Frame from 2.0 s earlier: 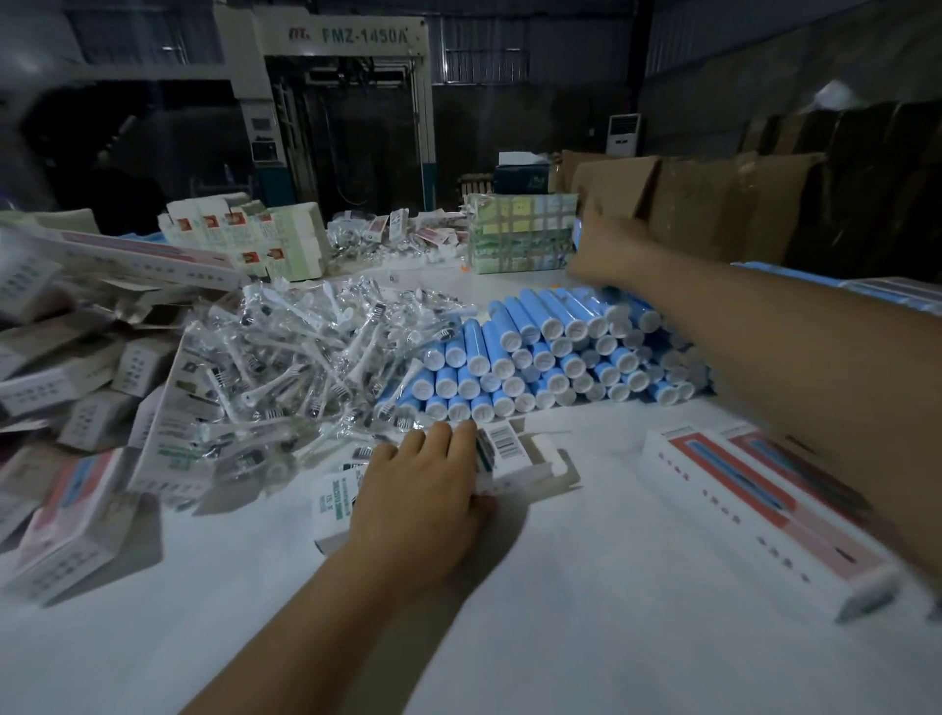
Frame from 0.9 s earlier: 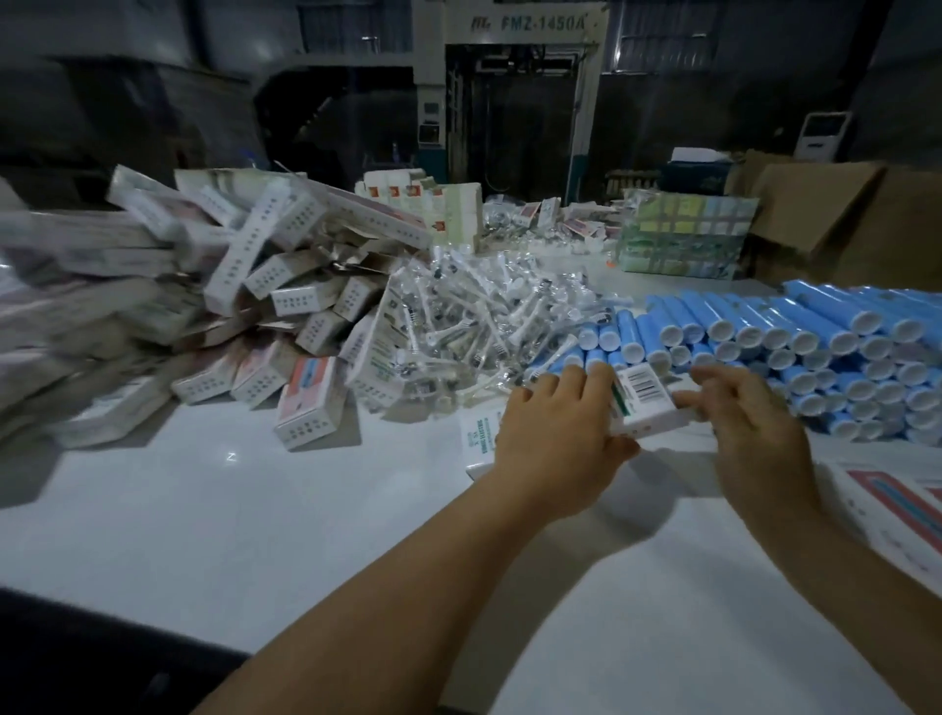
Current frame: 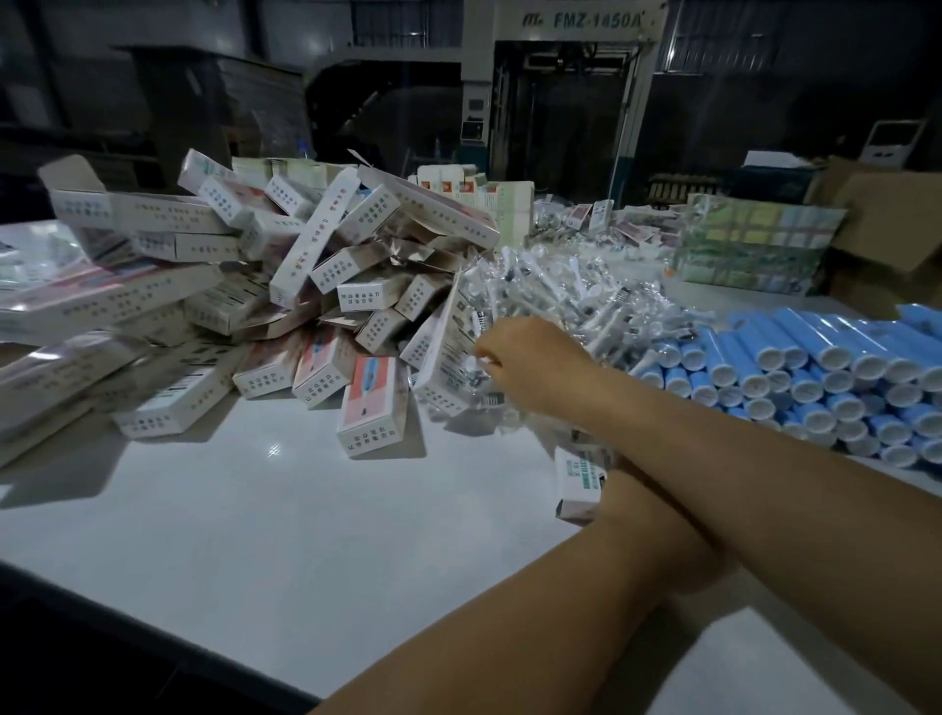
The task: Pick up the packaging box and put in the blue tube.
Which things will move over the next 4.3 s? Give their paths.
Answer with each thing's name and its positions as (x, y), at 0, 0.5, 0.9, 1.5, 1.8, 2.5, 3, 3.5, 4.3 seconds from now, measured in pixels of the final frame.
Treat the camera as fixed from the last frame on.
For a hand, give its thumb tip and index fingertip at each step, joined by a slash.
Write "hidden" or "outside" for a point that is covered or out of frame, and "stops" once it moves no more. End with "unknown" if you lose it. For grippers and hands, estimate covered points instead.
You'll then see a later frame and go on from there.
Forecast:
white and pink packaging box: (667, 474) (660, 470) (654, 467) (690, 483) (672, 463) (661, 459) (670, 476) (677, 485) (701, 490)
wrapped toothbrush head: (483, 369) (542, 276) (812, 448) hidden hidden hidden hidden hidden hidden
right hand: (493, 355)/(485, 366) (527, 287)/(523, 299) (847, 462)/(820, 440) (845, 452)/(844, 403) (867, 425)/(880, 366) (835, 457)/(822, 427) (790, 468)/(820, 410) (791, 469)/(769, 469) (808, 461)/(816, 408)

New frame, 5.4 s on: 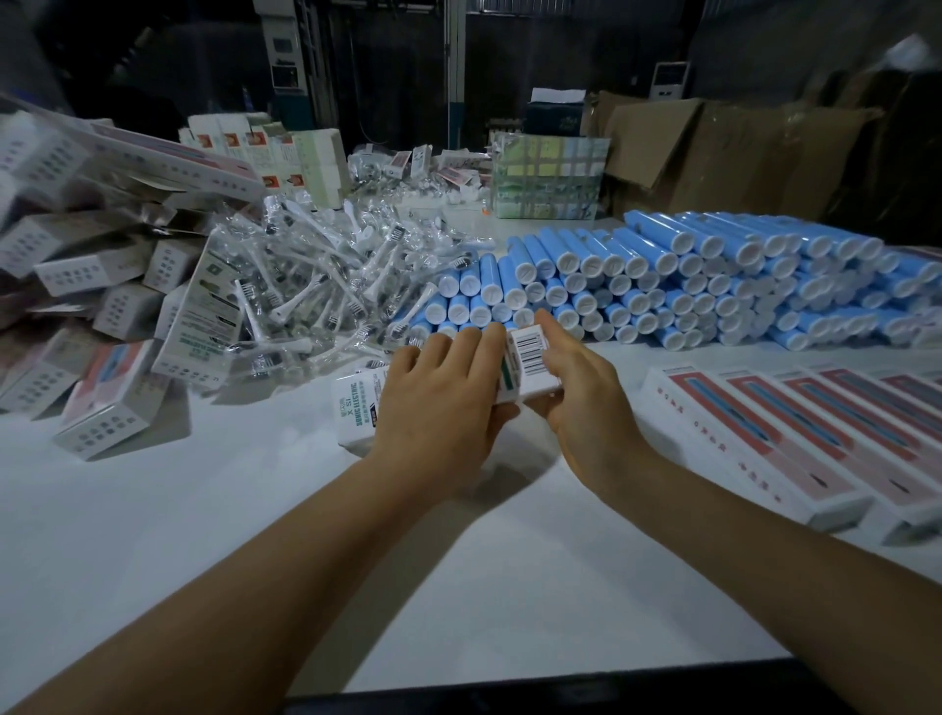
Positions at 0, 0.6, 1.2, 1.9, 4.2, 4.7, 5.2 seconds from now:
white and pink packaging box: (449, 386) (433, 392) (393, 300) (490, 344) hidden hidden (753, 434)
left hand: (506, 405)/(480, 331) (508, 387)/(475, 305) (406, 234)/(408, 235) (368, 292)/(402, 304) unknown
right hand: (540, 354)/(529, 309) (527, 354)/(518, 324) (488, 361)/(510, 286) (494, 371)/(491, 303) unknown

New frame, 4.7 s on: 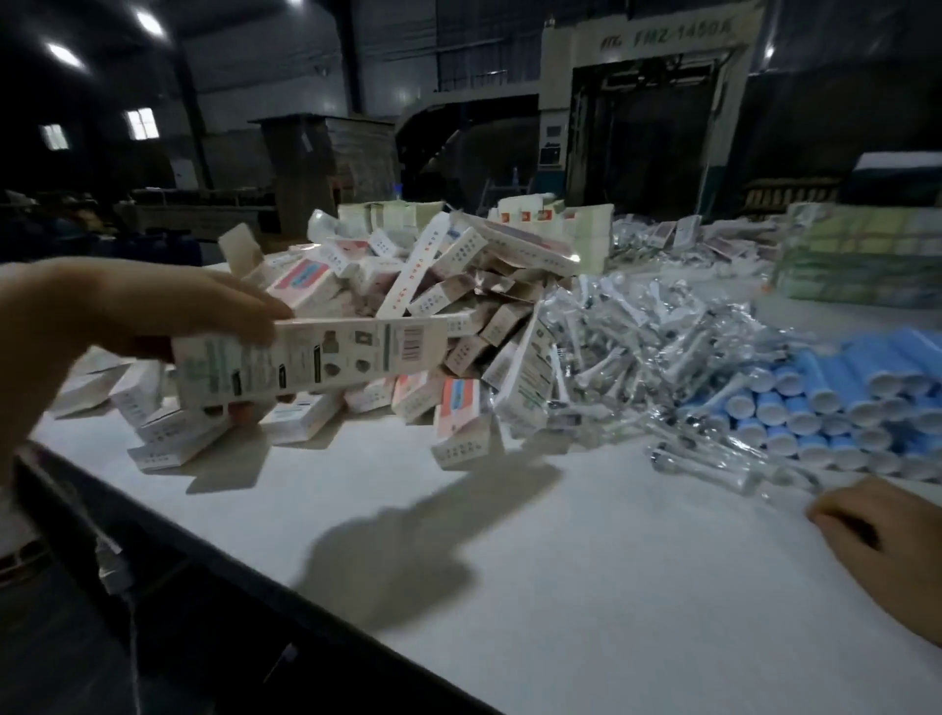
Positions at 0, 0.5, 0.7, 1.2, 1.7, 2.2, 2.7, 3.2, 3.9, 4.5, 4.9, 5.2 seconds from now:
white and pink packaging box: hidden (772, 524) (766, 527) (755, 505) (767, 522) (766, 494) (762, 496) (801, 550) (782, 531) (789, 514) (787, 508) (772, 496)
wrapped toothbrush head: hidden hidden hidden hidden hidden hidden hidden hidden (854, 342) outside hidden hidden

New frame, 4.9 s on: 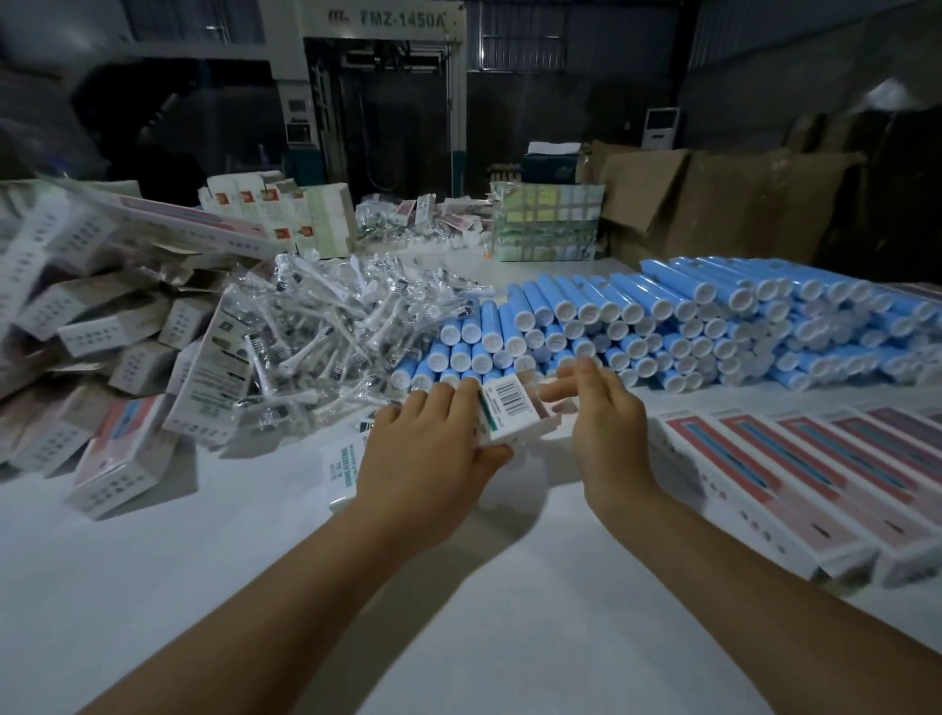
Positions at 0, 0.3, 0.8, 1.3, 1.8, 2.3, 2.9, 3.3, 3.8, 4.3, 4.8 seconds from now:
white and pink packaging box: (437, 439) (423, 433) (406, 429) (426, 439) (426, 448) (432, 430) (439, 448) stops
left hand: (509, 440)/(471, 368) (496, 433)/(459, 365) (476, 424)/(438, 358) (488, 444)/(449, 385) (499, 449)/(460, 379) (501, 423)/(453, 358) (526, 442)/(480, 383) (504, 457)/(464, 396) (504, 464)/(466, 395) (508, 458)/(467, 395) (521, 452)/(482, 378)
right hand: (581, 358)/(541, 389) (586, 365)/(572, 370) (521, 403)/(502, 391) (515, 415)/(528, 363) (513, 413)/(499, 405) (545, 368)/(534, 368) (516, 388)/(497, 388) (530, 390)/(503, 377) (534, 402)/(512, 369) (540, 402)/(519, 364) (521, 394)/(522, 365)

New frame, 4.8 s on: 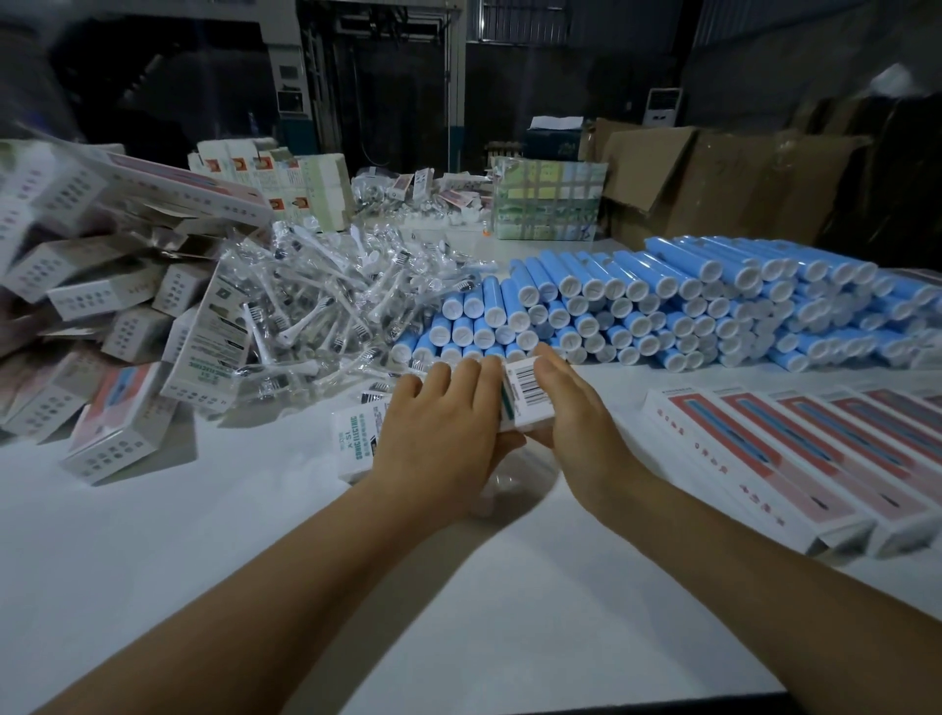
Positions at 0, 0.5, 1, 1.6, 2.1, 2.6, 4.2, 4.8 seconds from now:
white and pink packaging box: (446, 416) (433, 416) (437, 421) (417, 362) (453, 366) (742, 465) hidden hidden
left hand: (527, 423)/(488, 350) (520, 412)/(468, 339) (526, 421)/(476, 344) (349, 292)/(425, 314) (383, 314)/(445, 329) (436, 350)/(462, 363) unknown
right hand: (528, 366)/(528, 338) (518, 384)/(520, 345) (517, 388)/(520, 339) (482, 385)/(474, 328) (459, 398)/(471, 320) (726, 507)/(724, 458) unknown

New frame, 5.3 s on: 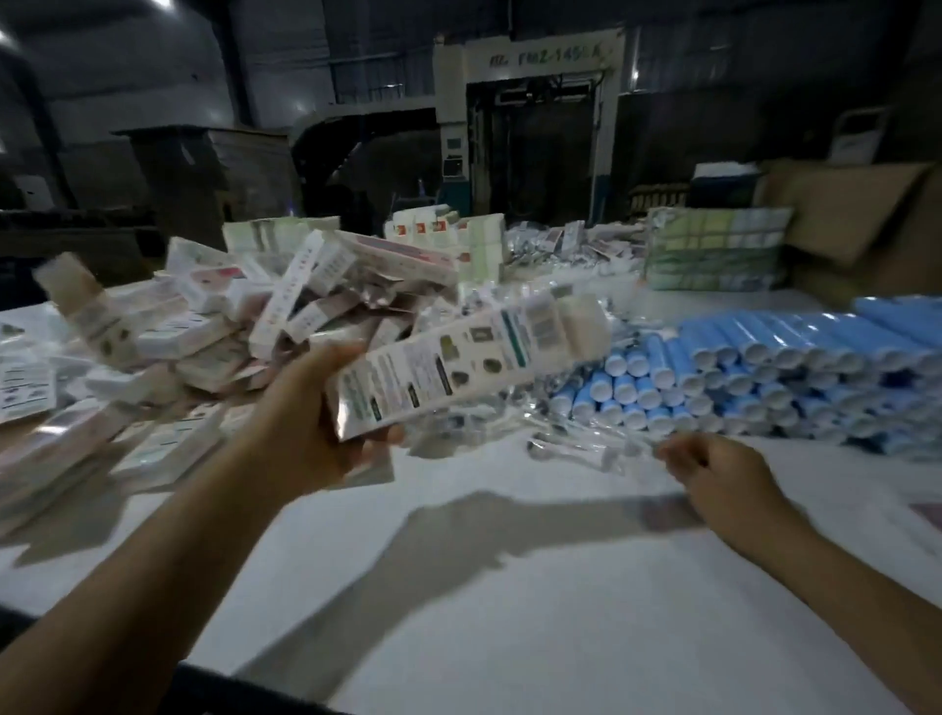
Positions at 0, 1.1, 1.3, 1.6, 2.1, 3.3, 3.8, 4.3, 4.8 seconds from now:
white and pink packaging box: (464, 361) (589, 481) (597, 478) (600, 475) (595, 461) (613, 490) (606, 490) (598, 489) (603, 466)
wrapped toothbrush head: hidden hidden hidden hidden hidden hidden (488, 422) (609, 324) (747, 424)
left hand: (374, 359)/(414, 373) (641, 524)/(606, 457) (681, 495)/(630, 435) (680, 496)/(654, 420) (679, 474)/(636, 404) (693, 502)/(653, 424) unknown
right hand: (658, 442)/(658, 470) (802, 311)/(797, 337) (877, 293)/(879, 290) (876, 310)/(893, 305) (815, 289)/(894, 198) (754, 386)/(731, 375) (519, 426)/(496, 434) (588, 330)/(563, 298) (782, 405)/(798, 401)

